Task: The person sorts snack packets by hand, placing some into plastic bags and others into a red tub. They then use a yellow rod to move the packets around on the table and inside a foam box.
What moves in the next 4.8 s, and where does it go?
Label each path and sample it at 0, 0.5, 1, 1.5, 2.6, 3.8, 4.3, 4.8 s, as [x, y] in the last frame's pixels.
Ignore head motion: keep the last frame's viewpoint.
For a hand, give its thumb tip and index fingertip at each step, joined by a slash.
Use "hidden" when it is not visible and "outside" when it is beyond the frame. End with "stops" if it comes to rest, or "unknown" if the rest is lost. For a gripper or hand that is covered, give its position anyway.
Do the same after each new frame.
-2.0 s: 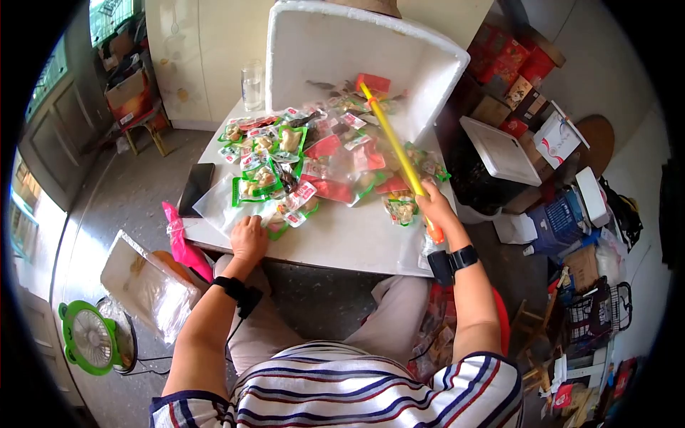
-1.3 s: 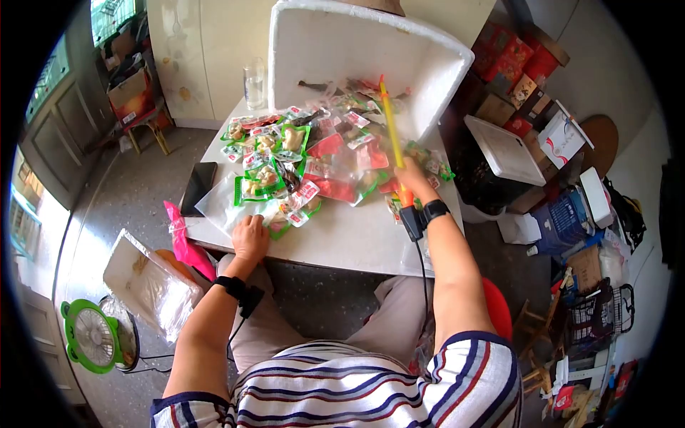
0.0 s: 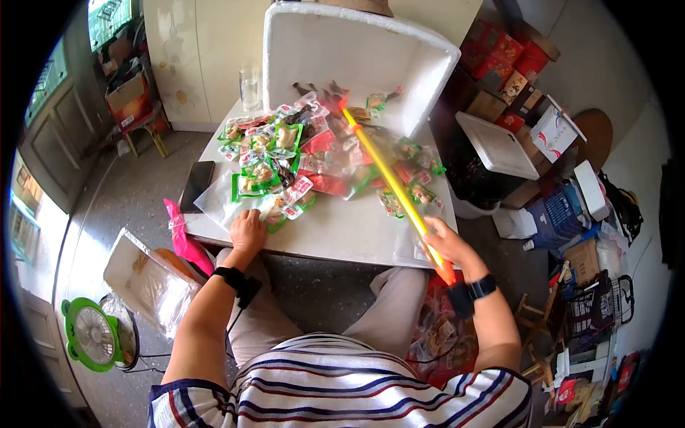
yellow rod with orange ends: [395, 186] [381, 127] [381, 168] [416, 156] [415, 199] [403, 152] [395, 140] [396, 148]
red snack packet: [340, 112] [341, 136] stops
small green and yellow snack packet: [379, 101] [379, 101] [379, 101] [379, 101] [364, 114] [358, 118] stops
right hand: [424, 237]/[421, 221] [394, 159]/[394, 153] [403, 212]/[404, 199] [434, 206]/[437, 192] [431, 260]/[435, 243] [409, 190]/[417, 178] [400, 167]/[408, 164] [304, 219]/[307, 210]

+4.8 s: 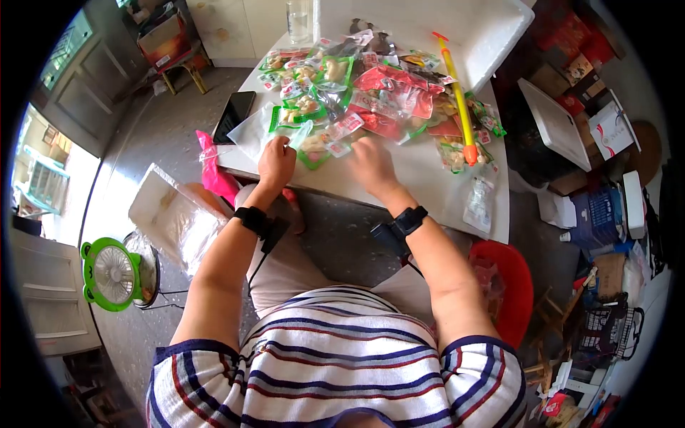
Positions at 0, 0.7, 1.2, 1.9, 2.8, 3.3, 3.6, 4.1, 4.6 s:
clear plastic bag: [262, 134] [264, 161] [267, 161] [260, 157] [262, 155] [277, 158] [276, 164] [308, 148] [339, 165]
green-edged snack packet: [323, 151] [378, 166] [385, 172] hidden [398, 152] stops
clear packet of dark snack with red label: [336, 109] [336, 109] [336, 109] [336, 109] [336, 109] [340, 119] [345, 119] [399, 132] [430, 205]
left hand: [287, 148]/[286, 141] [293, 179]/[291, 173] [297, 176]/[296, 168] [285, 167]/[283, 164] [288, 168]/[286, 162] [300, 167]/[298, 163] [302, 178]/[301, 174] [314, 161]/[311, 154] [378, 183]/[374, 178]
right hand: [350, 159]/[355, 149] [403, 182]/[399, 178] [417, 183]/[413, 175] [345, 172]/[349, 172] [322, 164]/[327, 161] [361, 130]/[372, 122] [358, 124]/[362, 118] [433, 143]/[427, 133] [459, 212]/[455, 202]

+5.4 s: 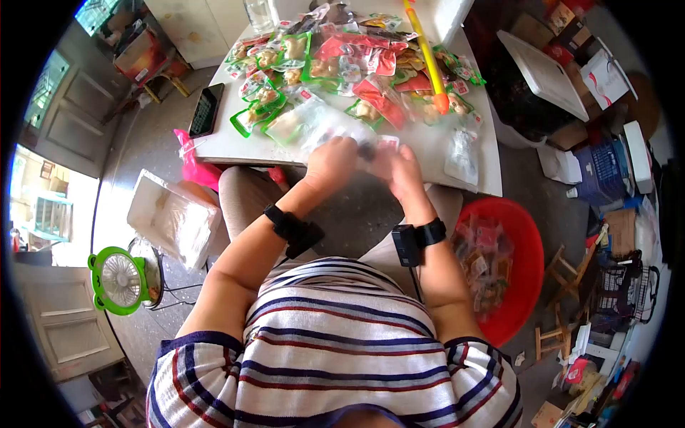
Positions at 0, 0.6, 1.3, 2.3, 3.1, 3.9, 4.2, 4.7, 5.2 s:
clear plastic bag: [316, 126] [309, 128] [306, 113] [317, 111] [309, 115] [310, 125] [313, 122] [309, 135] [305, 135]
clear packet of dark snack with red label: [366, 150] [326, 130] [316, 114] [328, 109] [320, 116] hidden hidden hidden hidden
clear packet of dark snack with red label: hidden hidden hidden [457, 71] [475, 59] [388, 168] [387, 168] [348, 148] [324, 138]
left hand: [352, 153]/[349, 151] [348, 160]/[347, 155] [339, 150]/[339, 144] [342, 148]/[341, 144] [336, 151]/[333, 151] [346, 148]/[340, 150] [347, 157]/[344, 157] [349, 168]/[345, 166] [344, 175]/[343, 167]
right hand: [387, 146]/[383, 144] [355, 141]/[354, 141] [384, 120]/[382, 119] [458, 87]/[466, 84] [509, 63]/[509, 58] [425, 165]/[423, 161] [421, 162]/[420, 160] [362, 145]/[364, 142] [348, 152]/[343, 153]

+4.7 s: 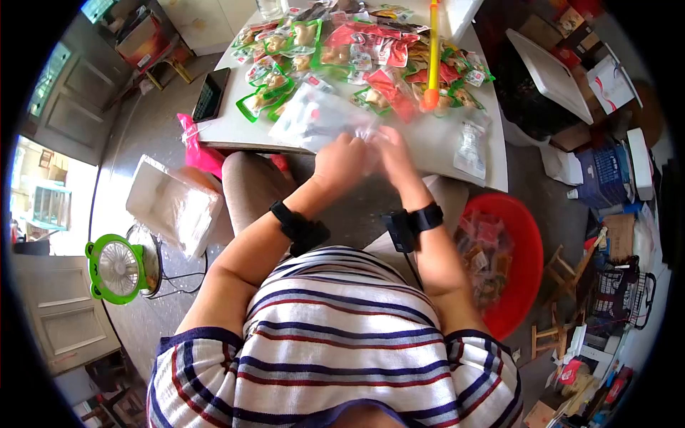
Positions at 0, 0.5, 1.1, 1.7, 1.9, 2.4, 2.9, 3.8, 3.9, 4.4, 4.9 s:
clear plastic bag: [319, 121] [315, 121] [318, 117] [377, 216] [453, 217] [495, 275] [476, 304] hidden hidden hidden hidden
clear packet of dark snack with red label: [359, 136] [334, 125] hidden hidden hidden hidden hidden hidden hidden hidden hidden
left hand: [359, 156]/[355, 154] [354, 163]/[353, 154] [316, 125]/[323, 106] [356, 202]/[369, 192] [339, 188]/[348, 181] [311, 198]/[313, 197] [310, 202]/[312, 199] [209, 167]/[207, 162] [195, 176]/[191, 172] [194, 218]/[191, 216] [188, 217]/[188, 220]
right hand: [373, 133]/[374, 130] [358, 139]/[353, 141] [390, 135]/[397, 119] [402, 213]/[408, 206] [483, 226]/[482, 221] [502, 280]/[503, 278] [491, 316]/[489, 318] [375, 169]/[376, 164] [359, 171]/[360, 166] [349, 179]/[350, 175] [346, 178]/[346, 173]

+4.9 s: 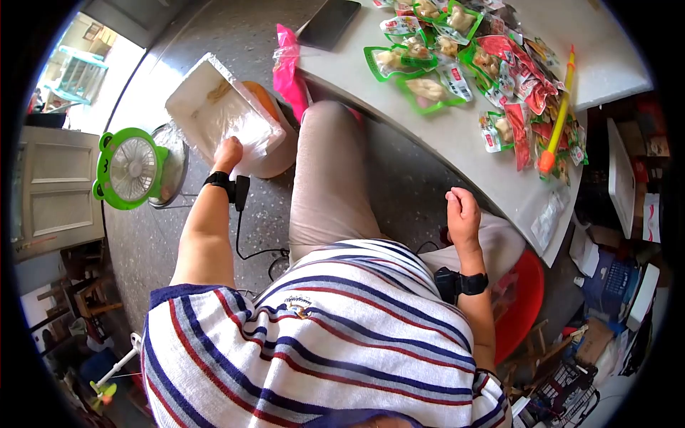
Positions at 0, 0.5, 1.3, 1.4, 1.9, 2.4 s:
green-edged snack packet: [497, 131] [497, 131] [497, 131] [497, 131] [513, 129] [522, 174]
clear plastic bag: [244, 128] [266, 137] [406, 140] [406, 91] [460, 67] [458, 81]
left hand: [238, 141]/[235, 143] [258, 122]/[256, 126] [384, 107]/[385, 110] [365, 72]/[367, 75] [418, 32]/[415, 33] [464, 117]/[458, 114]
right hand: [451, 195]/[453, 190] [453, 185]/[455, 179] [453, 154]/[449, 150] [461, 144]/[471, 132] [516, 142]/[513, 138] [549, 201]/[547, 188]

